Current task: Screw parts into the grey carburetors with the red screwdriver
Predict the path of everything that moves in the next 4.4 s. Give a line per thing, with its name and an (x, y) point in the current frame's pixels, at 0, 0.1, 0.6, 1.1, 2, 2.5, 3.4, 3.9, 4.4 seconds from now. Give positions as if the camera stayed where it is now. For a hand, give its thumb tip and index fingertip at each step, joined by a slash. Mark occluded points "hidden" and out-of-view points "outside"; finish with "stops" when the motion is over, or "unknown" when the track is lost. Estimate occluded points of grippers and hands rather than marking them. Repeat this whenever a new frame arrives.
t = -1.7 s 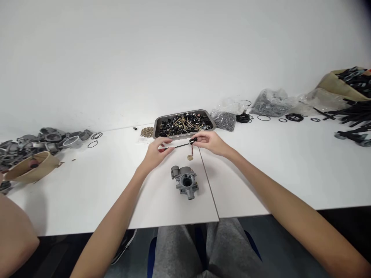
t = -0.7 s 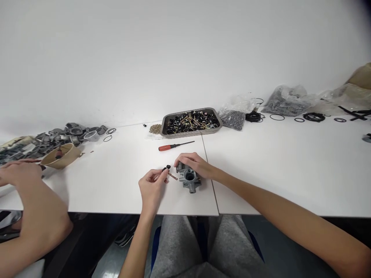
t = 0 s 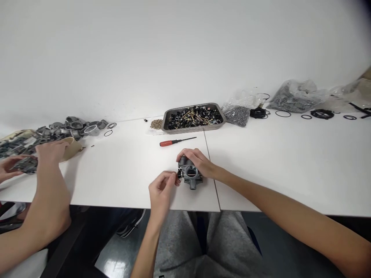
red-handled screwdriver: (174, 141) (174, 141) (174, 141) (174, 141) (169, 137) (167, 140) (173, 143) stops
round brass disc: hidden hidden hidden hidden (196, 149) (193, 155) (187, 171) (188, 172) (189, 174)
left hand: (178, 174)/(179, 179) (178, 174)/(177, 177) (177, 178)/(176, 176) (178, 175)/(177, 176) (171, 139)/(166, 137) (169, 137)/(165, 137) (174, 143)/(170, 142) stops
right hand: (184, 151)/(179, 163) (183, 151)/(178, 163) (182, 152)/(178, 164) (182, 152)/(178, 164) (195, 153)/(196, 151) (194, 170)/(191, 171) (191, 168)/(191, 168) (187, 171)/(185, 171) (185, 166)/(184, 163)

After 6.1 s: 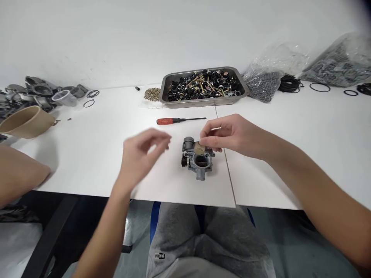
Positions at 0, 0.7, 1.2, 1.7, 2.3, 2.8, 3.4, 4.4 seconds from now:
round brass disc: (199, 148) (198, 151) (198, 151) (202, 159) stops
left hand: (171, 138)/(172, 135) (180, 165)/(183, 160) (181, 167)/(187, 160) (181, 167)/(186, 161) (182, 167)/(182, 161) (183, 165)/(181, 161) (182, 167)/(182, 161) (181, 169)/(182, 163)
right hand: (197, 145)/(202, 147) (198, 147)/(201, 148) (198, 148)/(200, 148) (201, 155)/(204, 155) (201, 153)/(203, 155) (200, 154)/(203, 154) (199, 151)/(202, 153) (198, 149)/(201, 153)

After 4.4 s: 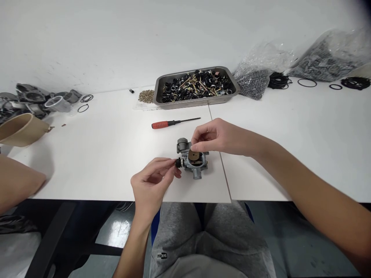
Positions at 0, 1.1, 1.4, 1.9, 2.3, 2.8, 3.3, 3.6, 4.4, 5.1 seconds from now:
red-handled screwdriver: (171, 123) (171, 123) (171, 123) (171, 123) (171, 123) (171, 123) (155, 108) (105, 94) (102, 96) (155, 97)
left hand: (176, 169)/(177, 162) (179, 170)/(179, 161) (179, 170)/(178, 160) (176, 166)/(178, 160) (177, 166)/(179, 160) (160, 143)/(159, 138) (158, 113)/(157, 110) (102, 94)/(102, 95) (99, 94)/(100, 97) (146, 92)/(147, 94)
right hand: (191, 149)/(194, 152) (196, 159)/(201, 159) (196, 160)/(196, 152) (190, 143)/(191, 146) (190, 141)/(191, 146) (193, 127)/(195, 137) (204, 106)/(203, 120) (199, 111)/(198, 124) (199, 112)/(197, 125) (197, 120)/(198, 119)

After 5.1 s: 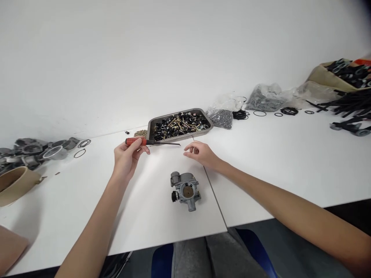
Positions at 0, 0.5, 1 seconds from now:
red-handled screwdriver: (148, 142) (156, 146) (156, 146)
left hand: (141, 139)/(142, 139) (150, 142)/(151, 142) (150, 142)/(151, 143)

